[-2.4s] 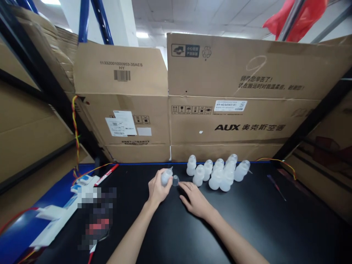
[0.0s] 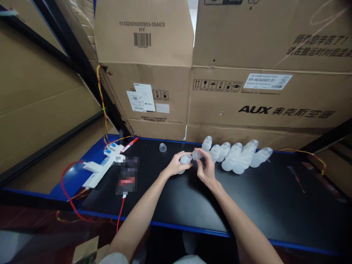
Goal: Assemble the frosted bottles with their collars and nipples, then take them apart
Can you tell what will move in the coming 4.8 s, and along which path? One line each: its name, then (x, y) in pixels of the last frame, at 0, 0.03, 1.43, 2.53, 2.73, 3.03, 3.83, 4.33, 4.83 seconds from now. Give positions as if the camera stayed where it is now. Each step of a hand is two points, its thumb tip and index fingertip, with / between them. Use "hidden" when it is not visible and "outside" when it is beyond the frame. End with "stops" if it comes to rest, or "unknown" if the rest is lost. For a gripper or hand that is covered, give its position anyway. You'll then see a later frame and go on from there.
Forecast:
frosted bottle: (184, 161) (183, 164) (172, 146) (149, 143) stops
clear silicone nipple: (198, 155) (201, 153) (195, 158) (186, 166) (185, 166) (186, 165) (168, 148) stops
frosted collar ring: (195, 155) (198, 154) (176, 152) hidden hidden (168, 148) hidden hidden (175, 147)
left hand: (192, 163)/(192, 155) (192, 162)/(191, 154) (179, 152)/(178, 148) (155, 145)/(145, 142) (149, 142)/(140, 140) (172, 150)/(168, 142) (183, 161)/(183, 159) (183, 158)/(181, 157) (182, 155)/(180, 150)
right hand: (199, 159)/(199, 150) (201, 158)/(203, 148) (195, 156)/(195, 157) (185, 168)/(185, 162) (185, 168)/(185, 163) (186, 165)/(186, 164) (169, 147)/(167, 146) (168, 142)/(168, 139) (216, 148)/(219, 142)

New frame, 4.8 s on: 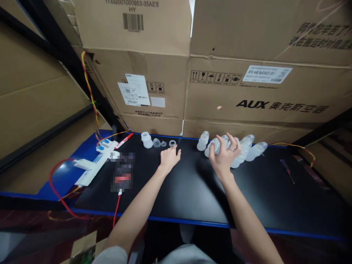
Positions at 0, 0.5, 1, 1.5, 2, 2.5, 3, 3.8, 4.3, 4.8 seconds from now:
frosted bottle: (211, 150) (209, 149) (193, 159) (186, 163) (185, 160) (186, 158) (186, 159) (183, 159) (154, 142) (146, 148)
clear dome cap: (216, 143) (212, 145) (200, 150) (208, 144) (195, 158) stops
clear silicone nipple: hidden hidden (200, 150) (192, 146) (194, 147) (196, 155) (197, 154) (197, 154) stops
frosted collar ring: hidden hidden (198, 153) (191, 151) (191, 151) (194, 156) stops
left hand: (179, 150)/(176, 145) (179, 151)/(176, 142) (198, 165)/(196, 156) (187, 155)/(197, 155) (192, 155)/(190, 152) (194, 164)/(190, 157) (194, 163)/(191, 156) (193, 160)/(191, 152) (163, 141)/(156, 136) (150, 143)/(140, 140)
right hand: (213, 143)/(216, 137) (208, 146)/(211, 140) (197, 153)/(199, 146) (208, 148)/(209, 141) (197, 154)/(195, 149) (194, 159)/(192, 152) (196, 157)/(194, 152) (199, 154)/(197, 151) (195, 157)/(192, 155) (196, 156)/(194, 154)

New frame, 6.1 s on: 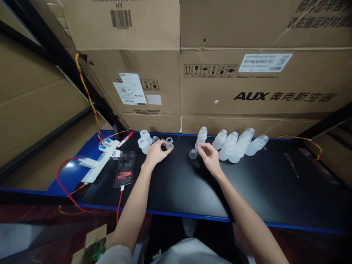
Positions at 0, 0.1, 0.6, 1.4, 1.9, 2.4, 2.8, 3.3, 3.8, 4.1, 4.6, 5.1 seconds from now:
clear dome cap: (193, 154) (193, 154) (193, 155) (169, 149) (154, 145) stops
clear silicone nipple: (196, 147) (196, 146) (196, 145) (185, 157) (183, 157) (160, 145) (160, 145) (161, 145) (162, 146) stops
frosted bottle: (202, 137) (202, 137) (202, 137) (202, 137) (202, 137) (202, 137) (202, 137) (202, 137) (194, 141) (191, 153) (191, 155) (192, 149)
clear dome cap: (203, 131) (203, 131) (203, 131) (203, 131) (203, 131) (203, 131) (203, 131) (203, 131) (189, 132) (178, 147) stops
clear silicone nipple: hidden hidden hidden hidden hidden hidden hidden hidden (189, 132) (179, 148) stops
frosted collar ring: hidden hidden hidden hidden hidden hidden hidden hidden (192, 136) (184, 150) (184, 152) (184, 148)
left hand: (170, 148)/(167, 145) (171, 149)/(167, 146) (196, 161)/(194, 152) (162, 150)/(159, 142) (185, 159)/(186, 154) (164, 144)/(163, 141) (163, 145)/(162, 143) (164, 146)/(162, 142) (175, 146)/(172, 138) (180, 148)/(181, 141) (182, 152)/(184, 143) (181, 146)/(179, 146)
right hand: (198, 147)/(197, 145) (197, 147)/(196, 145) (197, 147)/(199, 145) (187, 159)/(188, 157) (187, 157)/(186, 158) (197, 149)/(195, 144) (198, 150)/(197, 140) (196, 151)/(195, 141) (192, 153)/(192, 148) (193, 155)/(190, 148) (188, 160)/(188, 150) (196, 152)/(190, 147)

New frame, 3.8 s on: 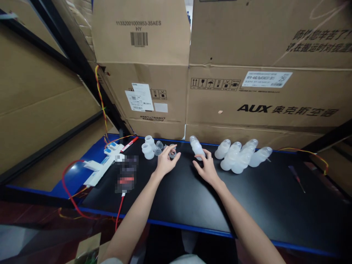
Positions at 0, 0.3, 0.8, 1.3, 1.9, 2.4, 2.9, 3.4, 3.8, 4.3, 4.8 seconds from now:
frosted bottle: (198, 150) (195, 161) (195, 163) (196, 157) (200, 158) (209, 156) (197, 172) (191, 186) (191, 186) (194, 175) (194, 170)
clear dome cap: (193, 140) (182, 155) (183, 156) (182, 154) (187, 157) (173, 152) (185, 156) (184, 160) (183, 163) (163, 150) (153, 150)
clear silicone nipple: (193, 140) (182, 156) (183, 157) (182, 155) (188, 157) (172, 152) (184, 156) (184, 160) (184, 163) (189, 163) (190, 161)
frosted collar ring: (195, 144) (188, 158) (187, 160) (188, 156) (193, 157) (175, 150) (188, 157) (187, 162) (186, 165) (192, 160) (193, 157)
left hand: (179, 153)/(176, 145) (183, 156)/(185, 149) (185, 160)/(187, 151) (185, 154)/(183, 154) (188, 161)/(188, 152) (172, 145)/(174, 155) (185, 157)/(187, 154) (185, 155)/(187, 158) (184, 155)/(185, 162) (162, 141)/(162, 147) (160, 149)/(157, 145)
right hand: (195, 162)/(195, 157) (196, 164)/(194, 156) (191, 169)/(191, 158) (199, 161)/(193, 155) (204, 161)/(200, 158) (209, 157)/(211, 153) (190, 175)/(188, 159) (187, 187)/(182, 162) (187, 188)/(183, 167) (191, 173)/(192, 164) (191, 167)/(193, 160)

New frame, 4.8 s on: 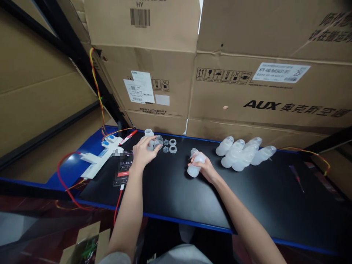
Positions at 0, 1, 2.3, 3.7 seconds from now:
frosted bottle: (196, 166) (197, 166) (211, 160) (199, 163)
clear dome cap: (154, 144) hidden hidden (158, 151)
clear silicone nipple: (191, 156) (189, 155) (168, 149) hidden
frosted collar ring: (195, 153) (193, 153) (205, 154) (176, 156)
left hand: (161, 144)/(158, 139) (177, 153)/(176, 146) (171, 146)/(172, 148) (176, 158)/(180, 153)
right hand: (193, 163)/(195, 156) (192, 165)/(191, 156) (199, 156)/(203, 151) (192, 159)/(196, 154)

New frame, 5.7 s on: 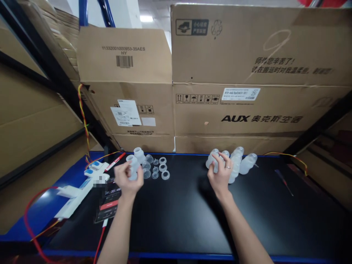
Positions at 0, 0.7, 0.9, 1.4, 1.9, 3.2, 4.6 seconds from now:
frosted bottle: (218, 168) (193, 184) (193, 179) (186, 180) (186, 176) (182, 171) (184, 179)
clear dome cap: hidden (201, 176) (202, 172) (212, 165) hidden hidden (185, 165)
frosted collar with nipple: hidden (200, 178) (199, 174) (192, 170) (191, 170) (188, 165) (195, 165)
left hand: (144, 168)/(137, 161) (197, 187)/(197, 178) (195, 185)/(194, 175) (191, 174)/(193, 173) (193, 177)/(192, 171) (187, 169)/(185, 164) (192, 178)/(191, 175)
right hand: (214, 163)/(212, 155) (195, 171)/(197, 163) (192, 168)/(196, 170) (203, 163)/(206, 158) (194, 169)/(191, 167) (193, 164)/(193, 161) (198, 166)/(200, 159)

